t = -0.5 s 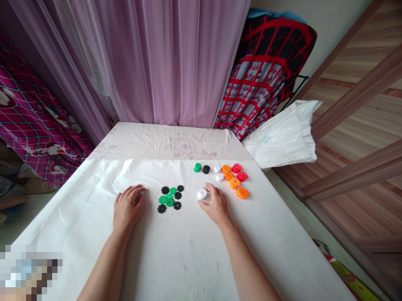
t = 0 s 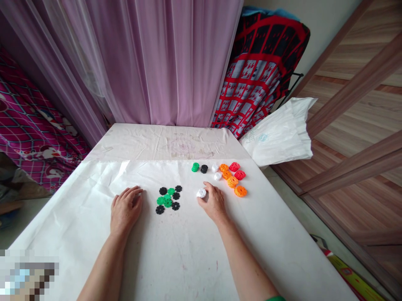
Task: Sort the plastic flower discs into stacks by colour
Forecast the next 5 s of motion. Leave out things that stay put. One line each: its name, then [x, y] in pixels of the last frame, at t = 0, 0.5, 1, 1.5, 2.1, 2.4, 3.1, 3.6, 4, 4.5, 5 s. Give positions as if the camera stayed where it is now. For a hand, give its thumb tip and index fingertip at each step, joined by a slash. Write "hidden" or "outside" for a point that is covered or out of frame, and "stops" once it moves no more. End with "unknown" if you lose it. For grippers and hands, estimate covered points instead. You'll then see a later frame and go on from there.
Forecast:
stack of white flower discs: [201, 193] [220, 184] stops
black flower disc: [178, 188] [178, 188] [178, 188] [178, 188] [178, 188] [178, 188] [178, 188] [184, 186] [198, 173] [204, 167] [204, 166]
left hand: [139, 195]/[143, 192] [138, 195]/[142, 191] [138, 195]/[142, 191] [138, 196]/[142, 191] [138, 194]/[142, 190] [155, 193]/[152, 183] [144, 197]/[147, 191] [149, 190]/[150, 184] stops
right hand: [201, 197]/[202, 184] [219, 187]/[225, 180] [220, 189]/[227, 181] [225, 195]/[221, 191] [223, 195]/[219, 190] [212, 200]/[208, 198] [200, 196]/[196, 195] [186, 189]/[183, 188] [198, 175]/[199, 171] [206, 167]/[207, 163] [204, 168]/[205, 163]

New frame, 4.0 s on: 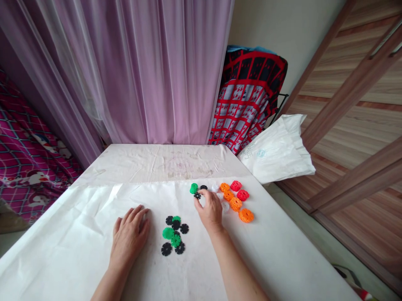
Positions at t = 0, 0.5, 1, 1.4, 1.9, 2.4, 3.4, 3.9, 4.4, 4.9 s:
black flower disc: [197, 196] [204, 188] [203, 188] hidden hidden hidden hidden hidden hidden hidden
black flower disc: [176, 225] [176, 225] [176, 225] [176, 225] [176, 224] [182, 216] [204, 188] [203, 190] hidden hidden
black flower disc: [184, 228] [184, 228] [184, 228] [184, 228] [184, 228] [184, 228] [184, 228] [184, 228] [182, 233] [203, 192]
right hand: [198, 198]/[198, 193] [205, 188]/[207, 183] [203, 189]/[205, 184] [196, 199]/[193, 199] [180, 227]/[176, 223] [182, 219]/[181, 212] [202, 191]/[200, 186] [203, 194]/[201, 192] [184, 235]/[182, 227] [205, 196]/[205, 185]

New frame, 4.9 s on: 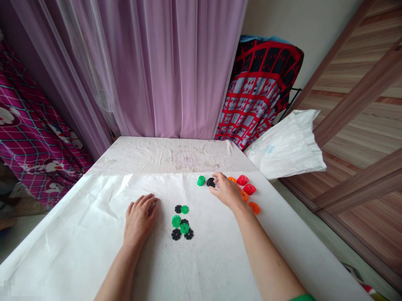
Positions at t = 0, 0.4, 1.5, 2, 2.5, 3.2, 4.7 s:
green flower disc: [185, 209] [185, 209] [188, 205] [203, 178] hidden hidden hidden
right hand: [212, 188]/[212, 178] [212, 181]/[212, 171] [190, 208]/[189, 203] [204, 179]/[204, 176] [198, 194]/[195, 195] [183, 219]/[180, 211] [178, 224]/[179, 220]

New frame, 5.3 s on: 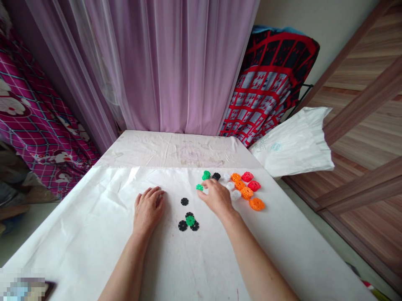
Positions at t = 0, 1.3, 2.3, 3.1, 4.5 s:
green flower disc: [200, 187] [206, 176] [205, 175] hidden hidden
green flower disc: [190, 221] [190, 221] [190, 221] [190, 221] [206, 173]
right hand: [200, 190]/[200, 186] [211, 176]/[204, 176] [208, 179]/[205, 177] [199, 220]/[195, 215] [209, 176]/[208, 172]

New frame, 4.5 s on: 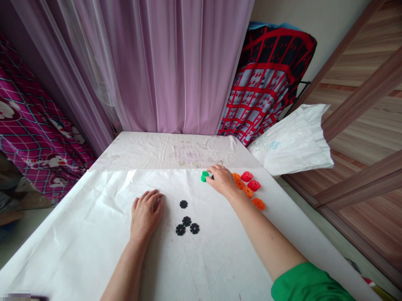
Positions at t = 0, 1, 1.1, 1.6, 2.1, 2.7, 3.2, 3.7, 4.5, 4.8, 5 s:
black flower disc: [183, 204] [185, 202] [194, 192] [216, 175] hidden hidden hidden hidden hidden hidden hidden
black flower disc: [195, 228] [195, 228] [195, 228] [195, 228] [195, 228] [212, 196] [216, 175] hidden hidden hidden hidden
black flower disc: [187, 221] [187, 221] [187, 221] [187, 221] [187, 221] [187, 221] [187, 221] [187, 221] [216, 179] [216, 175] [216, 175]
right hand: [208, 177]/[207, 173] [187, 205]/[182, 197] [196, 196]/[194, 187] [218, 177]/[217, 170] [204, 221]/[203, 217] [213, 199]/[212, 194] [216, 175]/[216, 171] [203, 215]/[199, 215] [215, 184]/[216, 176] [216, 176]/[216, 169] [218, 176]/[217, 169]

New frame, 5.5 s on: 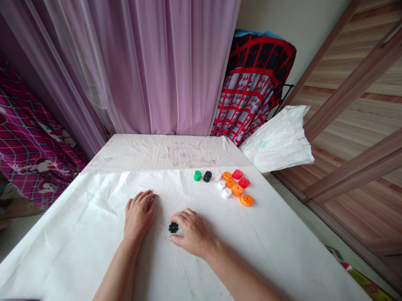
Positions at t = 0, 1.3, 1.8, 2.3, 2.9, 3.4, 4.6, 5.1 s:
black flower disc: [173, 227] [209, 172] hidden hidden hidden hidden hidden hidden
stack of black flower discs: [207, 176] [207, 176] [207, 176] [207, 176] [207, 176] [207, 176] [160, 220] [169, 213]
left hand: [152, 200]/[156, 196] [152, 200]/[155, 196] [152, 200]/[155, 196] [157, 210]/[156, 200] [160, 233]/[158, 216] [171, 194]/[168, 188] [158, 223]/[151, 207] [197, 247]/[186, 212]
right hand: [170, 237]/[169, 226] [209, 174]/[210, 164] [221, 183]/[218, 178] [215, 222]/[209, 222] [246, 213]/[240, 208] [267, 165]/[247, 162] [157, 203]/[156, 199] [220, 183]/[220, 177]

